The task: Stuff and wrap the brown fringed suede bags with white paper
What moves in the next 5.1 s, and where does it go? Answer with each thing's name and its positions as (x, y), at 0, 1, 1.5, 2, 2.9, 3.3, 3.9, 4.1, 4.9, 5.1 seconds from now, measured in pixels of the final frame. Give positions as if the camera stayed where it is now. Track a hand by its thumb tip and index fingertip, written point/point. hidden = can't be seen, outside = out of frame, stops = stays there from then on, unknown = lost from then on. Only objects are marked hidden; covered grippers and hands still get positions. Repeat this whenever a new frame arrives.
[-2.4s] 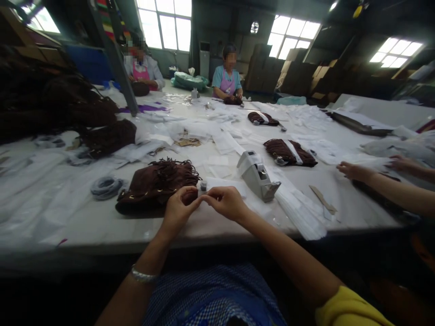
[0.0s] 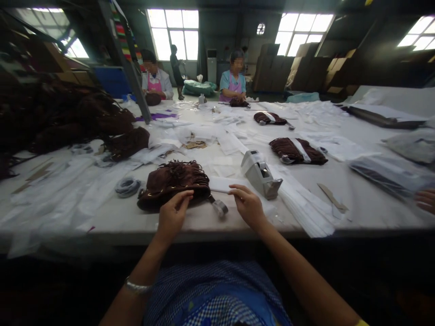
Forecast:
brown fringed suede bag: (175, 185) (166, 172) (135, 160) (151, 161) (190, 161) (201, 165) (198, 169) (194, 178) (187, 195) (185, 195)
small paper-wrapped strap roll: (220, 209) (217, 196) hidden hidden (157, 162) stops
large paper-wrapped strap coil: (128, 187) (128, 187) (128, 187) (128, 187) (128, 187) (128, 187) (128, 187) (128, 187) (230, 179) (229, 156)
stack of white paper squares: (223, 185) (231, 181) (233, 179) (231, 157) stops
left hand: (190, 198)/(192, 192) (141, 183)/(140, 174) (117, 138)/(107, 123) unknown
right hand: (236, 194)/(227, 194) (201, 175)/(195, 169) (204, 191)/(199, 183) (205, 159)/(205, 155) (220, 191)/(223, 176) (222, 182)/(228, 174) (220, 180)/(220, 174) (219, 194)/(219, 184) (235, 183)/(233, 167) (234, 145)/(233, 148)

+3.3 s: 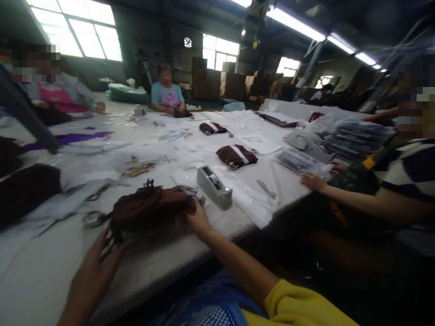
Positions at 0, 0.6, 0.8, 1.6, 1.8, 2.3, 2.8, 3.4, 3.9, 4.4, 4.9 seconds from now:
brown fringed suede bag: (151, 210) (150, 223) (147, 236) (143, 254) (141, 254) (134, 257) (141, 253) (140, 266) (139, 242) (135, 245) (130, 255)
large paper-wrapped strap coil: (194, 193) (194, 193) (194, 193) (190, 202) (184, 179) (171, 179) stops
left hand: (126, 245)/(112, 227) (135, 237)/(131, 236) (135, 247)/(123, 239) (125, 293)/(130, 291) (125, 294)/(130, 300) (120, 293)/(104, 280) (119, 260)/(110, 260) (103, 284)/(122, 284) (116, 266)/(96, 256) (119, 261)/(126, 243) (128, 258)/(133, 243)
right hand: (181, 210)/(186, 198) (178, 213)/(178, 204) (180, 228)/(178, 216) (195, 206)/(190, 191) (186, 169)/(186, 170) (188, 232)/(183, 219) (179, 220)/(176, 204) (190, 225)/(185, 223) (191, 222)/(196, 224) (187, 222)/(184, 218) (185, 222)/(185, 225)

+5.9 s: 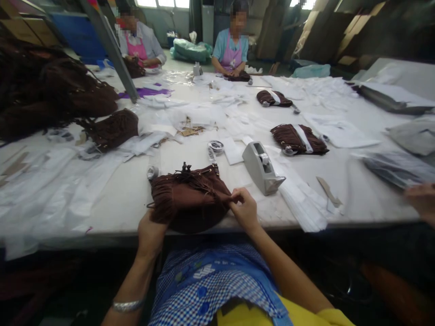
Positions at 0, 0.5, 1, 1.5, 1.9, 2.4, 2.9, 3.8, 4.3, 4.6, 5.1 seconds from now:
left hand: (174, 211)/(166, 207) (170, 212)/(162, 201) (166, 218)/(165, 213) (163, 217)/(162, 211) (162, 217)/(162, 206) (170, 212)/(169, 204) (165, 211)/(165, 204) (194, 219)/(208, 204) (205, 235)/(211, 218) (202, 227)/(210, 219) (196, 226)/(205, 219)
right hand: (228, 199)/(232, 200) (225, 202)/(220, 198) (228, 200)/(228, 195) (224, 202)/(225, 197) (230, 199)/(226, 189) (229, 200)/(220, 191) (227, 195)/(226, 194) (234, 199)/(230, 196) (229, 206)/(224, 200) (194, 212)/(186, 206) (198, 202)/(192, 192)

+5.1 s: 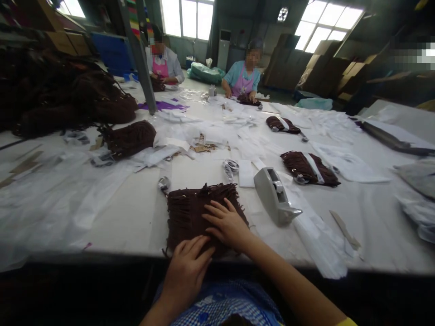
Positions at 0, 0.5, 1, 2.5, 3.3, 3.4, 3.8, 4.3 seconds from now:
white paper sheet: hidden hidden hidden hidden (229, 224) (226, 227) (222, 242) (221, 236)
left hand: (207, 257)/(216, 249) (203, 258)/(211, 251) (186, 254)/(195, 243) (210, 233)/(221, 224) (206, 201)/(207, 183) (205, 196)/(208, 181) (220, 205)/(222, 205) (211, 205)/(218, 199)
right hand: (210, 228)/(204, 215) (224, 198)/(221, 190) (220, 225)/(212, 214) unknown

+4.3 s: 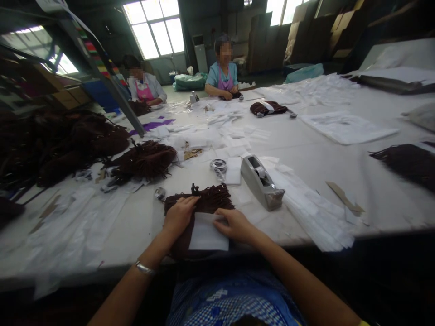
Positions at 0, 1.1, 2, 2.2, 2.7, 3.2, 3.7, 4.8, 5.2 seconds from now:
white paper sheet: (209, 232) (199, 219) (198, 221) (199, 229) (195, 236) (193, 237) (190, 243) (183, 247) (183, 250)
left hand: (197, 206)/(204, 199) (193, 198)/(194, 194) (182, 214)/(184, 221) (192, 218)/(192, 222) (192, 227)/(191, 226) (190, 229)/(192, 228) (185, 232)/(187, 230) (178, 239)/(182, 236) (185, 241)/(185, 237)
right hand: (215, 224)/(215, 222) (204, 212)/(206, 213) (195, 208)/(196, 209) (195, 216)/(196, 218) (203, 223)/(198, 224) (194, 225)/(200, 230) (189, 229)/(198, 235) (186, 232)/(188, 240) (183, 236)/(185, 245)

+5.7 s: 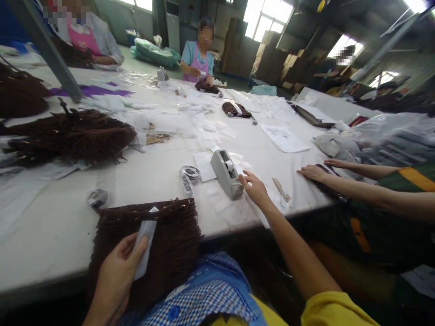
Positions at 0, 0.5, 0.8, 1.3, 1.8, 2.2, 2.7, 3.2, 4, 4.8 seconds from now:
left hand: (148, 238)/(145, 232) (148, 237)/(145, 232) (150, 236)/(145, 232) (149, 236)/(147, 233) (145, 239)/(147, 233) (147, 239)/(149, 234) (148, 240)/(143, 234) (150, 239)/(143, 233) (149, 248)/(143, 231) (144, 250)/(140, 233)
right hand: (240, 175)/(238, 178) (248, 181)/(246, 185) (242, 190)/(243, 194) (141, 228)/(149, 240) (144, 232)/(156, 242) (153, 232)/(153, 243) (224, 185)/(222, 180) (247, 172)/(244, 178) (204, 216)/(205, 217) (144, 247)/(153, 253)

